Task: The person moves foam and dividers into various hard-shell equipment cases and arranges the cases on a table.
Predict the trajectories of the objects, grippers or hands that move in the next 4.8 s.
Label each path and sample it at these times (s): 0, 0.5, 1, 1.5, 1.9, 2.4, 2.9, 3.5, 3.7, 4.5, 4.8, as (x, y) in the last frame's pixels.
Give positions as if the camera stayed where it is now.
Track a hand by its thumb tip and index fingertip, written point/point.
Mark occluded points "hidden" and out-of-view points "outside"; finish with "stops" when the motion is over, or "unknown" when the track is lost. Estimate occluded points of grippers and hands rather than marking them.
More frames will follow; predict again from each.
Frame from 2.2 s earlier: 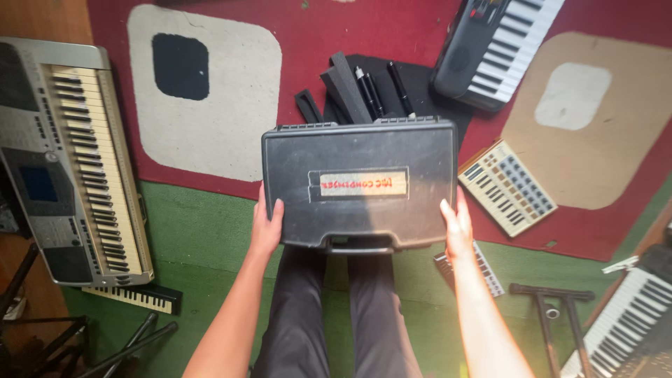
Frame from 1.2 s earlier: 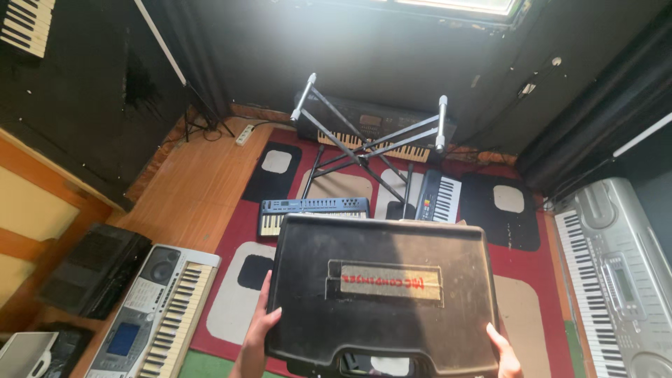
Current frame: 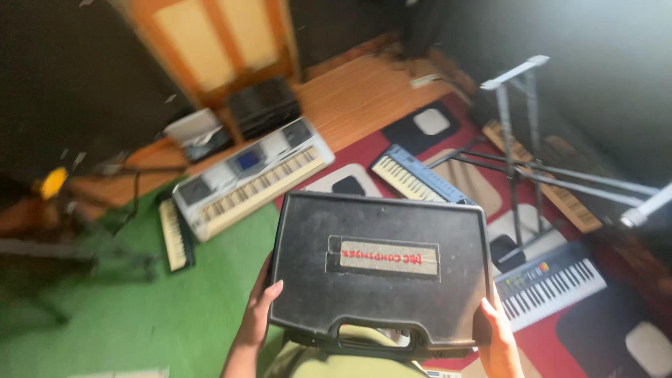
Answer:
black plastic microphone case: (381, 271) (257, 301) outside outside outside outside outside outside outside outside outside
left hand: (278, 284)/(274, 254) outside/(137, 368) outside outside outside outside outside outside outside outside outside
right hand: (486, 306)/(483, 279) (363, 259)/(357, 239) (215, 316)/(216, 294) (110, 311)/(112, 292) (25, 261)/(30, 248) outside outside outside outside outside outside

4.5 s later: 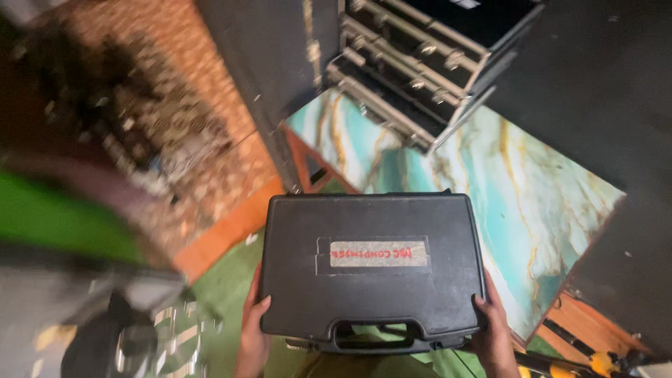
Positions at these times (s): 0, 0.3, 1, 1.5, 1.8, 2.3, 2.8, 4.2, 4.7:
black plastic microphone case: (372, 267) (371, 241) (441, 226) (484, 221) (486, 221) (489, 218) (493, 215) stops
left hand: (265, 303)/(263, 264) (270, 229)/(275, 203) (372, 175)/(380, 154) (434, 165)/(433, 150) (443, 166)/(444, 153) (451, 167)/(448, 155) (454, 165)/(451, 154) (550, 82)/(539, 59) (557, 82)/(548, 55)
right hand: (479, 303)/(479, 273) (464, 290)/(474, 267) (533, 292)/(547, 278) (572, 275)/(587, 264) (562, 269)/(573, 261) (562, 264)/(572, 257) (573, 260)/(581, 261) (671, 167)/outside (669, 164)/outside

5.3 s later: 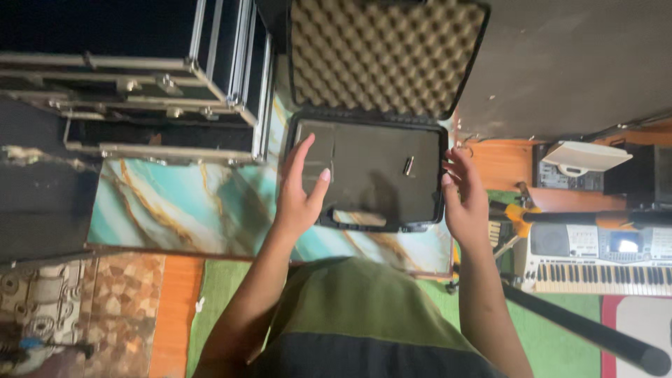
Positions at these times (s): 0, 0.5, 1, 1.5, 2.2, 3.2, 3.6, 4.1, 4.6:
small battery: (408, 165) (408, 165) (407, 166) (325, 182) (303, 202) (306, 209) (306, 209) hidden hidden
left hand: (327, 169)/(311, 135) (337, 186)/(332, 165) (363, 197)/(360, 183) (311, 190)/(311, 178) (299, 207)/(298, 202) (299, 207)/(298, 205) (299, 197)/(299, 198) (299, 185)/(293, 161) (318, 202)/(312, 150)
right hand: (446, 176)/(456, 148) (424, 185)/(427, 167) (404, 174)/(406, 162) (335, 189)/(336, 185) (313, 207)/(310, 203) (321, 210)/(321, 206) (321, 202)/(318, 197) (340, 189)/(339, 171) (434, 204)/(449, 176)

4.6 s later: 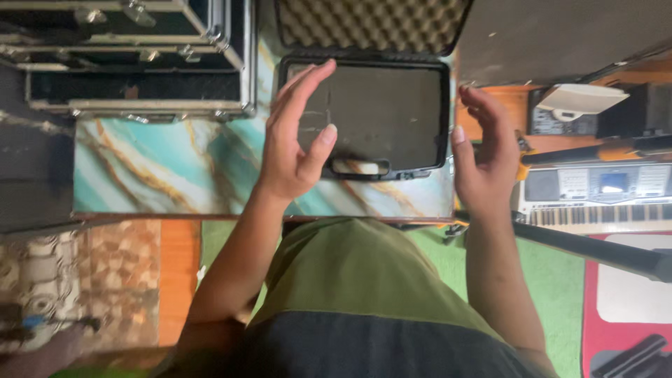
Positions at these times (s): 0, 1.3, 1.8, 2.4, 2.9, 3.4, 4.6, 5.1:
left hand: (334, 129)/(322, 69) (390, 252)/(442, 208) outside outside outside outside outside outside
right hand: (455, 130)/(472, 96) outside outside outside outside outside outside outside

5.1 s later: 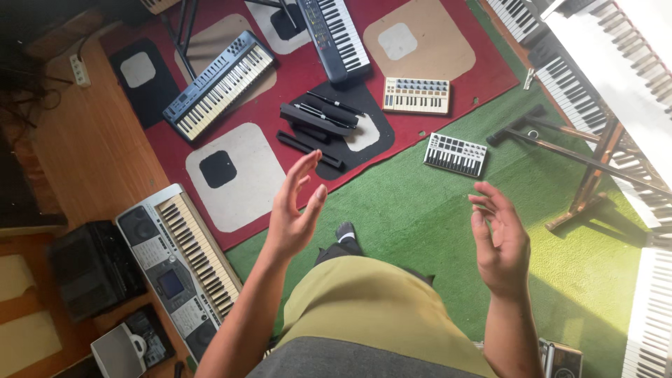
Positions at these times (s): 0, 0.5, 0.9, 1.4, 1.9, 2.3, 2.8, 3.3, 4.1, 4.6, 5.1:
bunch of long dark foam strips: (315, 128) (315, 128) (315, 128) (315, 128) (315, 128) (315, 128) (315, 128) (314, 129) (323, 95) (308, 28) outside
left hand: (324, 189)/(313, 154) (320, 89)/(307, 65) (325, 8)/outside (285, 25)/(258, 28) (285, 106)/(268, 107) (310, 138)/(301, 140) (317, 151)/(309, 155) (318, 153)/(311, 156) (323, 124)/(315, 127) (328, 53)/(296, 53) (358, 4)/(323, 14)
right hand: (476, 214)/(480, 186) (462, 85)/(460, 65) outside outside (326, 63)/(316, 54) (332, 105)/(327, 97) (322, 127)/(316, 111) (324, 129)/(323, 120) (332, 94)/(329, 88) (348, 44)/(345, 33) outside

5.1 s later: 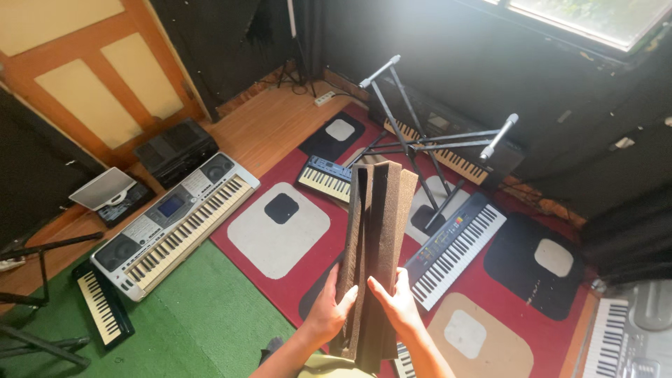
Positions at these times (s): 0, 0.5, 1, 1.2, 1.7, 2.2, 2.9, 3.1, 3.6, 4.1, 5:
bunch of long dark foam strips: (374, 260) (304, 271) (124, 348) outside outside outside outside outside outside outside hidden
left hand: (356, 289)/(343, 261) (288, 306)/(278, 273) outside/(116, 374) outside outside outside outside outside outside outside outside
right hand: (371, 278)/(381, 270) (318, 300)/(327, 282) (147, 376)/(173, 343) outside/(100, 369) outside outside outside outside outside outside outside

